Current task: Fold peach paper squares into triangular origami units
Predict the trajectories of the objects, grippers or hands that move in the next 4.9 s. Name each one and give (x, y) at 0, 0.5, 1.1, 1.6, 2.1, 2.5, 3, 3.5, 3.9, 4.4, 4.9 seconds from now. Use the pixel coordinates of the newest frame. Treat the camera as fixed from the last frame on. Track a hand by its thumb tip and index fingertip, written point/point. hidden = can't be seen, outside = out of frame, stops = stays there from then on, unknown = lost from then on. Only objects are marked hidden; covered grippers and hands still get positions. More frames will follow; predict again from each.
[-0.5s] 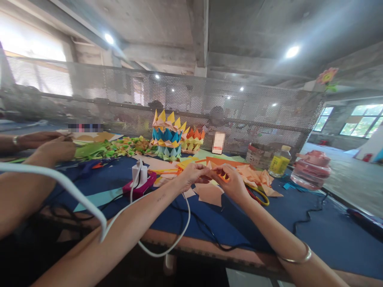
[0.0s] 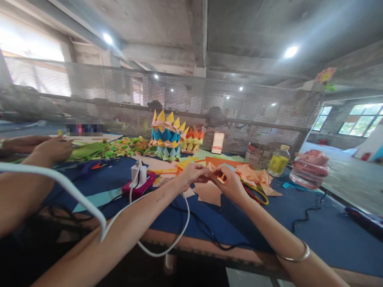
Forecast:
right hand: (212, 175)/(213, 176) (214, 173)/(214, 174) (216, 171)/(211, 170) (216, 172)/(211, 169) (216, 173)/(209, 171) (216, 174)/(209, 172) (218, 176)/(208, 172) (217, 167)/(225, 161) (214, 173)/(221, 161) (214, 174)/(222, 162) (217, 170)/(219, 162)

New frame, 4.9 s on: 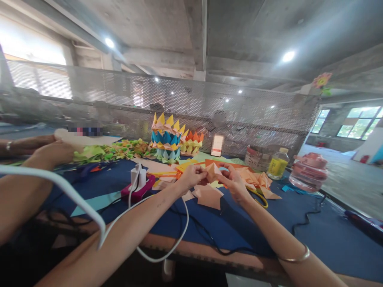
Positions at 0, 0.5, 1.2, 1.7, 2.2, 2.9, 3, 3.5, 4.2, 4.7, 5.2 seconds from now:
right hand: (216, 173)/(218, 165) (215, 173)/(219, 166) (218, 173)/(222, 168) (216, 174)/(214, 171) (216, 174)/(216, 175) (214, 174)/(210, 173) (215, 174)/(210, 174) (215, 176)/(209, 174) (214, 178)/(206, 177) (216, 180)/(206, 177) (214, 172)/(213, 175)

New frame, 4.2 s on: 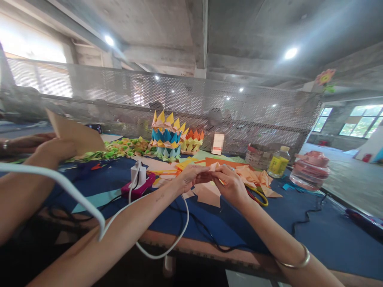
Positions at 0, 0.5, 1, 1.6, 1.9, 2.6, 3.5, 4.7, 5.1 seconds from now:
right hand: (214, 176)/(206, 175) (216, 178)/(206, 175) (215, 170)/(213, 173) (211, 175)/(213, 177) (211, 175)/(212, 177) (214, 171)/(213, 175) (219, 170)/(217, 167) (215, 172)/(212, 170) (215, 173)/(212, 172)

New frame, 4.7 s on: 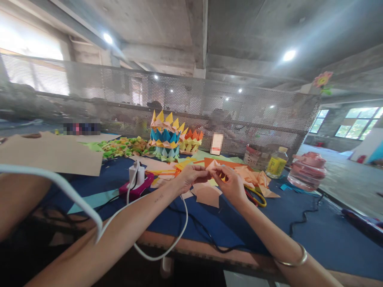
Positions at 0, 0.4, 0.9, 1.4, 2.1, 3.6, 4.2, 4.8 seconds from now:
left hand: (213, 172)/(211, 173) (212, 172)/(210, 173) (209, 172)/(210, 172) (211, 172)/(210, 172) (214, 172)/(210, 175) (212, 171)/(206, 175) (205, 165)/(204, 169) (208, 165)/(206, 168)
right hand: (214, 173)/(211, 170) (214, 173)/(211, 173) (214, 174)/(209, 174) (214, 175)/(209, 174) (211, 173)/(219, 165) (209, 177)/(216, 166) (218, 167)/(216, 172) (217, 168)/(215, 171)

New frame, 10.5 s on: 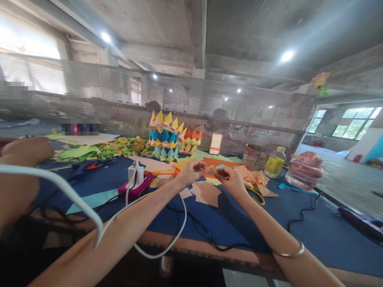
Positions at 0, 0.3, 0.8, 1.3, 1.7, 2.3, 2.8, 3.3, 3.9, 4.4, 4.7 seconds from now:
left hand: (208, 171)/(207, 168) (214, 174)/(212, 172) (211, 172)/(209, 173) (212, 174)/(209, 175) (211, 175)/(209, 173) (211, 175)/(208, 179) (210, 179)/(204, 184) (211, 178)/(204, 182) (209, 175)/(203, 178) (211, 173)/(204, 171) (211, 174)/(204, 171)
right hand: (213, 173)/(214, 175) (212, 175)/(212, 177) (210, 176)/(209, 174) (210, 176)/(209, 177) (210, 175)/(210, 180) (210, 174)/(210, 179) (208, 177)/(210, 182) (210, 178)/(214, 183) (212, 177)/(215, 181) (212, 174)/(214, 171) (212, 174)/(213, 174)

